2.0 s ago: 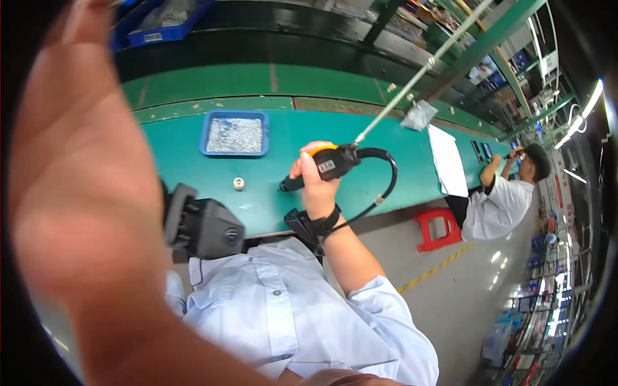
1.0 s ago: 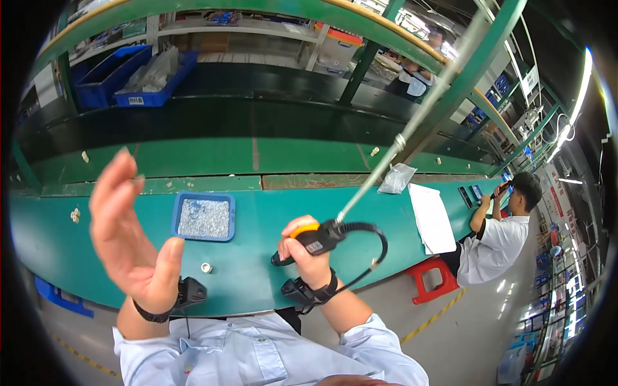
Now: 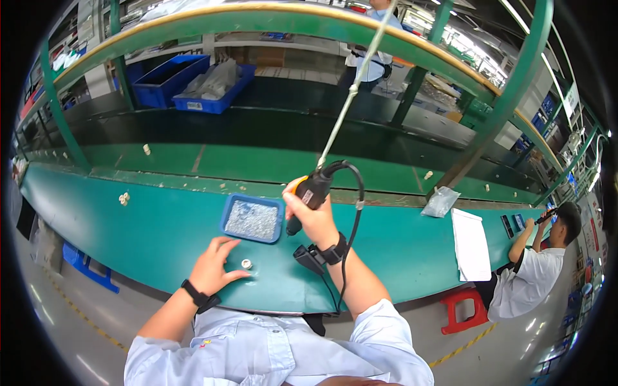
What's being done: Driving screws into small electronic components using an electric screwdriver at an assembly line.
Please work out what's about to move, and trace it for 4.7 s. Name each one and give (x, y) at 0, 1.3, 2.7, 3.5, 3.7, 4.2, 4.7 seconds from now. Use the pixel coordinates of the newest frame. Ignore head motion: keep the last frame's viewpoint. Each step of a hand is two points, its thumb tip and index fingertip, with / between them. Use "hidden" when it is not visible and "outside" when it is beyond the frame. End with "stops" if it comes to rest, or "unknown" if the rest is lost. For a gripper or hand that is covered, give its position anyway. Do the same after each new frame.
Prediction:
black and orange electric screwdriver: (309, 196) (320, 185) (316, 189) (315, 184) (315, 185) (313, 185) (320, 184)
small white cylindrical socket: (246, 264) (246, 265) (249, 265) (206, 232) (193, 222) (190, 222) (185, 220)
left hand: (246, 276)/(236, 243) (251, 275)/(255, 260) (257, 272)/(259, 262) (219, 235)/(216, 227) (204, 224)/(200, 221) (201, 223)/(196, 220) (200, 224)/(190, 217)
right hand: (284, 197)/(286, 194) (300, 178)/(305, 171) (299, 180)/(303, 174) (297, 170)/(300, 167) (301, 171)/(303, 167) (298, 173)/(301, 167) (305, 171)/(306, 165)

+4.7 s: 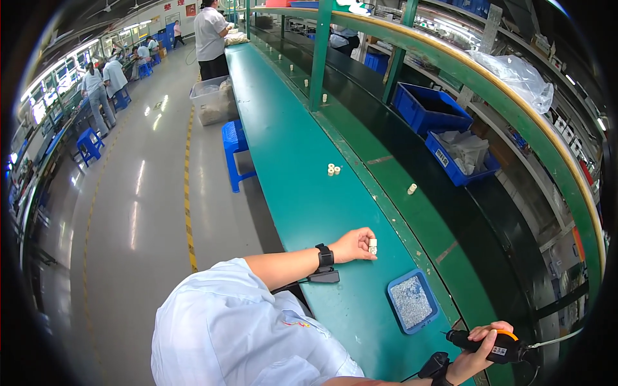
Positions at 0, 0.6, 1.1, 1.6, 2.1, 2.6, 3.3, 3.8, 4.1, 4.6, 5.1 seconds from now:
small white cylindrical socket: (373, 246) (374, 245) (372, 241) (370, 242) (368, 239) (400, 248) (392, 239) (380, 237) stops
left hand: (375, 257)/(374, 243) (374, 256)/(374, 243) (374, 252)/(373, 240) (374, 246)/(371, 239) (371, 246)/(370, 234) (396, 251)/(401, 242) (394, 248)/(393, 236) (384, 248)/(382, 238) stops
right hand: (495, 328)/(498, 323) (494, 326)/(497, 322) (495, 326)/(497, 321) (494, 326)/(497, 321) (497, 328)/(500, 323) (497, 331)/(498, 325) (497, 328)/(500, 323) (496, 319)/(497, 316) (495, 314)/(497, 312) stops

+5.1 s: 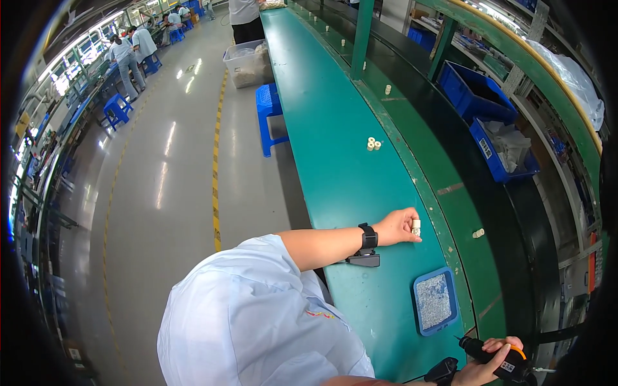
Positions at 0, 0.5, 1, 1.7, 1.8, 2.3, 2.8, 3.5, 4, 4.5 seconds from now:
small white cylindrical socket: (416, 228) (417, 227) (417, 229) (417, 232) (417, 230) (416, 228) (415, 227) (414, 225) (410, 208) (408, 208)
left hand: (418, 240)/(416, 225) (418, 239)/(417, 225) (418, 242)/(417, 228) (418, 245)/(417, 230) (418, 242)/(416, 229) (416, 240)/(416, 226) (414, 238)/(417, 226) (412, 235)/(415, 224) (411, 214)/(411, 208) (409, 212)/(410, 207)

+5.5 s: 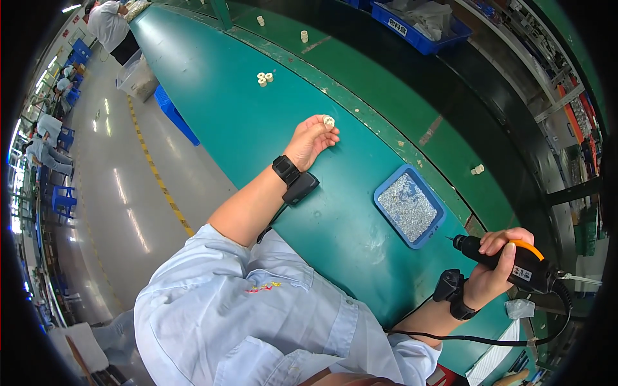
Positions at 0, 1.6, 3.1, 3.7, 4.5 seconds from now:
black and orange electric screwdriver: (508, 262) hidden (514, 257) (511, 250) (484, 267)
small white cylindrical socket: (328, 123) (321, 123) (393, 82) (417, 104) (417, 104)
small white cylindrical socket: (304, 36) (304, 36) (304, 36) (332, 57) (373, 229)
left hand: (330, 125)/(330, 122) (335, 128)/(334, 121) (388, 92)/(386, 83) (343, 57)/(339, 46) (376, 246)/(385, 239)

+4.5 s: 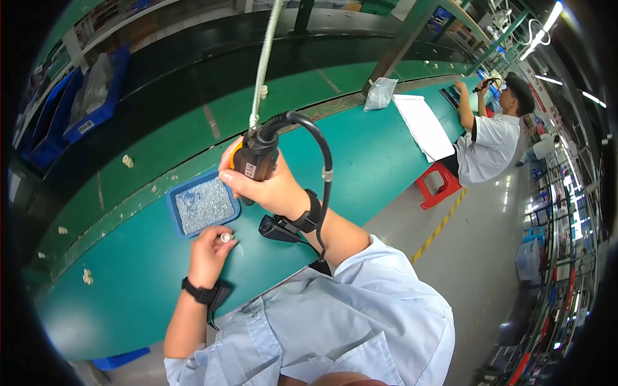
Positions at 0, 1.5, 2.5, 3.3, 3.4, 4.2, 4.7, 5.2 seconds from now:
black and orange electric screwdriver: (254, 162) (283, 213) (269, 253) (282, 229) (282, 229) (240, 241) (234, 242) (249, 241)
small white cylindrical socket: (225, 237) (230, 234) (230, 234) (242, 244) (244, 247) (247, 250) (247, 250) (251, 248)
tiny silver screw: hidden hidden (253, 259) (229, 257) (228, 257) (206, 266) hidden hidden
left hand: (233, 245)/(228, 236) (217, 208)/(214, 207) (253, 265)/(248, 260) (249, 249)/(244, 239) (251, 252)/(246, 242) (254, 255)/(249, 246) (254, 255)/(249, 247) (256, 253)/(253, 244)
right hand: (223, 179)/(226, 170) (262, 216)/(263, 203) (292, 266)/(267, 236) (284, 225)/(268, 208) (289, 225)/(270, 208) (229, 244)/(227, 227) (222, 246)/(223, 231) (245, 245)/(237, 223)

